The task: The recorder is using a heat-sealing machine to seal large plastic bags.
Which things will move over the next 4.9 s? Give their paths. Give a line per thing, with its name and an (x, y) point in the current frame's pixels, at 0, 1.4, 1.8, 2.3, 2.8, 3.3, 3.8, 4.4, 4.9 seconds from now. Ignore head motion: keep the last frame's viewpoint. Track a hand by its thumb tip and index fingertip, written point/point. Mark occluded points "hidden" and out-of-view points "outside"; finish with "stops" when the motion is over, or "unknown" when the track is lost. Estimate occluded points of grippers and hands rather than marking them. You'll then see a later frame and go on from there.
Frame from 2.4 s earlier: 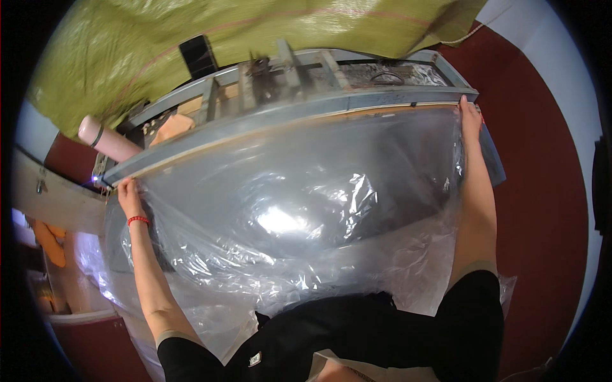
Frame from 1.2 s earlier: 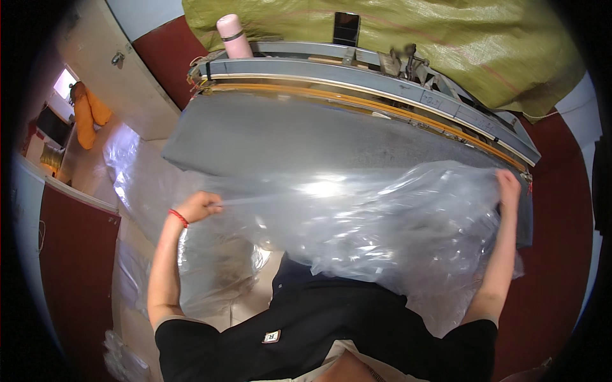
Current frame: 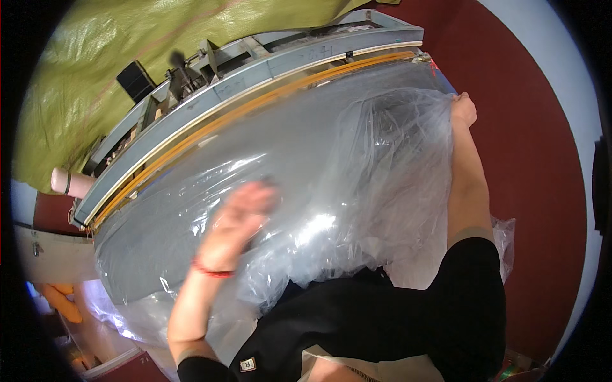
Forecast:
large clear plastic sheeting: (320, 201) (213, 244) (250, 239) (270, 230) (280, 225) (281, 225) (272, 198) (268, 181) (263, 189)
left hand: (254, 217)/(255, 186) (74, 259)/(69, 246) (143, 273)/(136, 263) (167, 233)/(157, 225) (146, 211)/(145, 212) (46, 287)/(49, 285) (91, 234)/(93, 236) (98, 227)/(101, 231) (97, 225)/(100, 226)
right hand: (457, 97)/(462, 100) (453, 91)/(457, 97) (455, 91)/(459, 97) (454, 91)/(458, 97) (488, 83)/(485, 80) (431, 81)/(432, 79) (443, 52)/(442, 60) (408, 55)/(412, 59) (414, 56)/(413, 60)

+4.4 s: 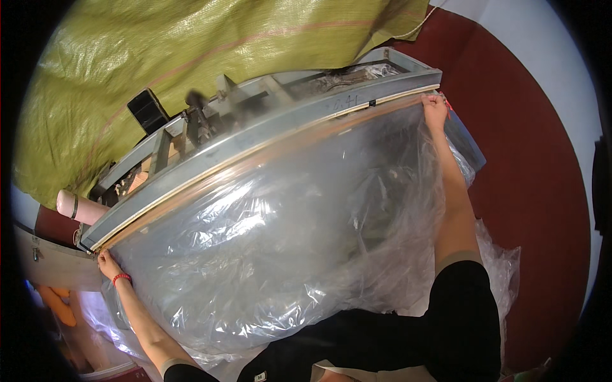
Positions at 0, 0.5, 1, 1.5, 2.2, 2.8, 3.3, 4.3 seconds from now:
large clear plastic sheeting: (287, 224) (282, 234) (259, 277) (223, 330) (289, 298) (272, 277) (312, 239) (289, 276)
left hand: (103, 248)/(107, 253) (103, 247)/(105, 249) (111, 286)/(111, 285) (124, 337)/(123, 336) (184, 348)/(181, 340) (119, 282)/(108, 278) (158, 242)/(164, 235) (182, 357)/(161, 308)
right hand: (423, 95)/(427, 99) (429, 96)/(428, 100) (479, 123)/(480, 120) (168, 267)/(150, 243) (459, 127)/(459, 127) (466, 133)/(468, 136) (461, 132)/(466, 134) (462, 131)/(467, 131)

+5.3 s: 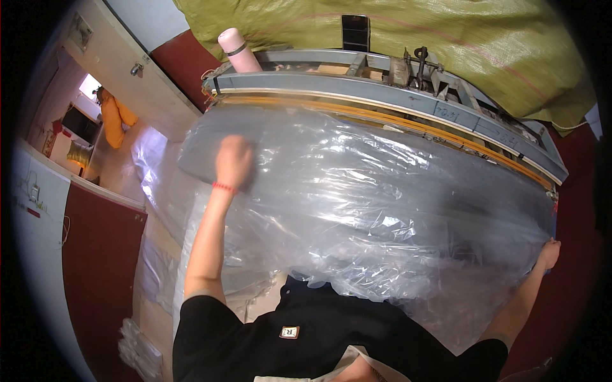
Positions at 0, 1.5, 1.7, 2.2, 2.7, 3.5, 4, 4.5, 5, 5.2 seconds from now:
large clear plastic sheeting: (359, 210) (369, 217) (375, 220) (397, 205) (402, 198) (387, 222) (323, 248) (304, 242) (309, 232) (324, 209)
left hand: (246, 151)/(244, 145) (281, 128)/(275, 126) (281, 127)/(276, 127) (230, 106)/(231, 112) (226, 100)/(229, 104) (275, 121)/(278, 126) (288, 159)/(284, 158) (294, 174)/(293, 168) (311, 155)/(309, 144) (274, 156)/(275, 147)
right hand: (554, 237)/(554, 243) (565, 251)/(562, 252) (568, 260)/(565, 257) (550, 192)/(548, 197) (550, 185)/(551, 189) (568, 273)/(568, 275) (368, 164)/(363, 136) (314, 167)/(317, 168) (319, 156)/(315, 159) (434, 125)/(430, 126)

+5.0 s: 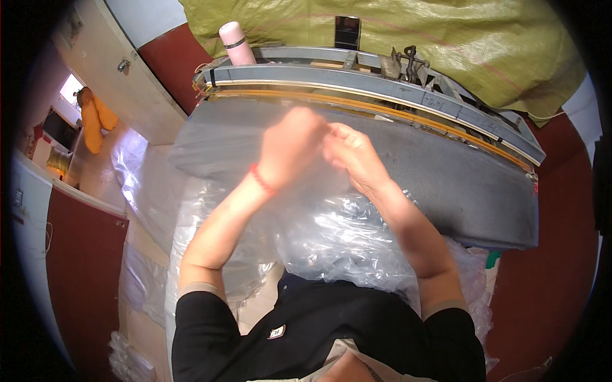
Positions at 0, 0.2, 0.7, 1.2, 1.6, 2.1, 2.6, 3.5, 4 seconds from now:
large clear plastic sheeting: (320, 210) (325, 194) (338, 191) (330, 217) (328, 185) (404, 198) (396, 201) (360, 214) (358, 199)
left hand: (319, 137)/(321, 125) (275, 144)/(277, 135) (250, 159)/(250, 141) (159, 194)/(161, 192) (190, 115)/(186, 110) (231, 96)/(227, 92) (485, 257)/(493, 244) (125, 140)/(124, 125) (260, 155)/(261, 135)
right hand: (328, 137)/(324, 140) (423, 115)/(419, 116) (534, 202)/(528, 204) (540, 207)/(535, 210) (533, 204)/(533, 212) (531, 202)/(531, 206) stops

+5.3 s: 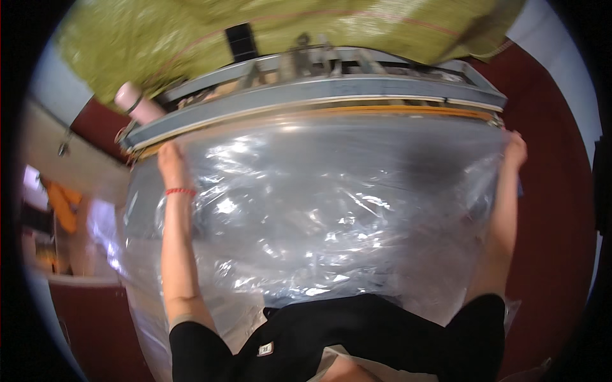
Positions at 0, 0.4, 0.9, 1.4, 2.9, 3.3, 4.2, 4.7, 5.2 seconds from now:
large clear plastic sheeting: (330, 205) (335, 194) (330, 196) (266, 221) (284, 239) (310, 227) (314, 228) (320, 229) (326, 233)
left hand: (175, 144)/(179, 149) (173, 140)/(174, 146) (164, 146)/(168, 145) (144, 180)/(140, 180) (128, 212)/(127, 214) (231, 234)/(221, 206) (214, 192)/(214, 191) (228, 194)/(224, 192) (226, 177)/(220, 174)
right hand: (511, 133)/(508, 133) (480, 110)/(479, 115) (491, 116)/(493, 117) (314, 124)/(321, 120) (485, 159)/(487, 163) (498, 171)/(500, 174) (500, 172)/(501, 175) (507, 185)/(507, 188) (517, 190)/(514, 191)

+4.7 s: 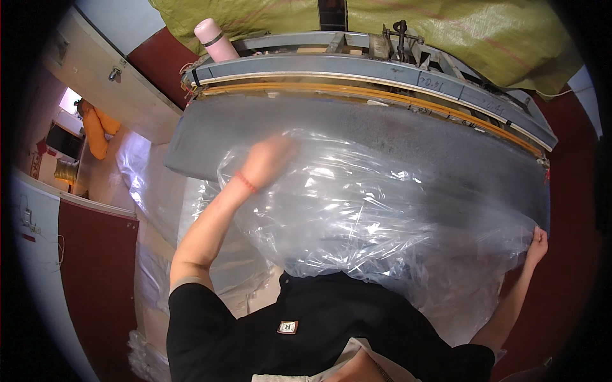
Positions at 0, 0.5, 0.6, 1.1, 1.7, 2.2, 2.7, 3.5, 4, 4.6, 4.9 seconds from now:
large clear plastic sheeting: (368, 210) (373, 215) (374, 214) (371, 183) (373, 176) (375, 188) (353, 231) (372, 223) (345, 202) (315, 179) (338, 178)
left hand: (292, 148)/(289, 146) (293, 132)/(287, 128) (293, 132)/(287, 128) (240, 91)/(243, 94) (233, 85)/(232, 87) (245, 109)/(241, 109) (323, 159)/(339, 157) (302, 218)/(304, 214) (131, 136)/(127, 135) (146, 137)/(144, 136) (203, 120)/(194, 112)
right hand: (538, 228)/(537, 231) (545, 235)/(542, 235) (547, 231)/(544, 231) (526, 152)/(526, 154) (528, 139)/(527, 141) (533, 191)/(531, 203) (468, 170)/(471, 155) (511, 121)/(502, 121) (557, 196)/(556, 197) (543, 175)/(535, 176) (543, 186)/(540, 193)

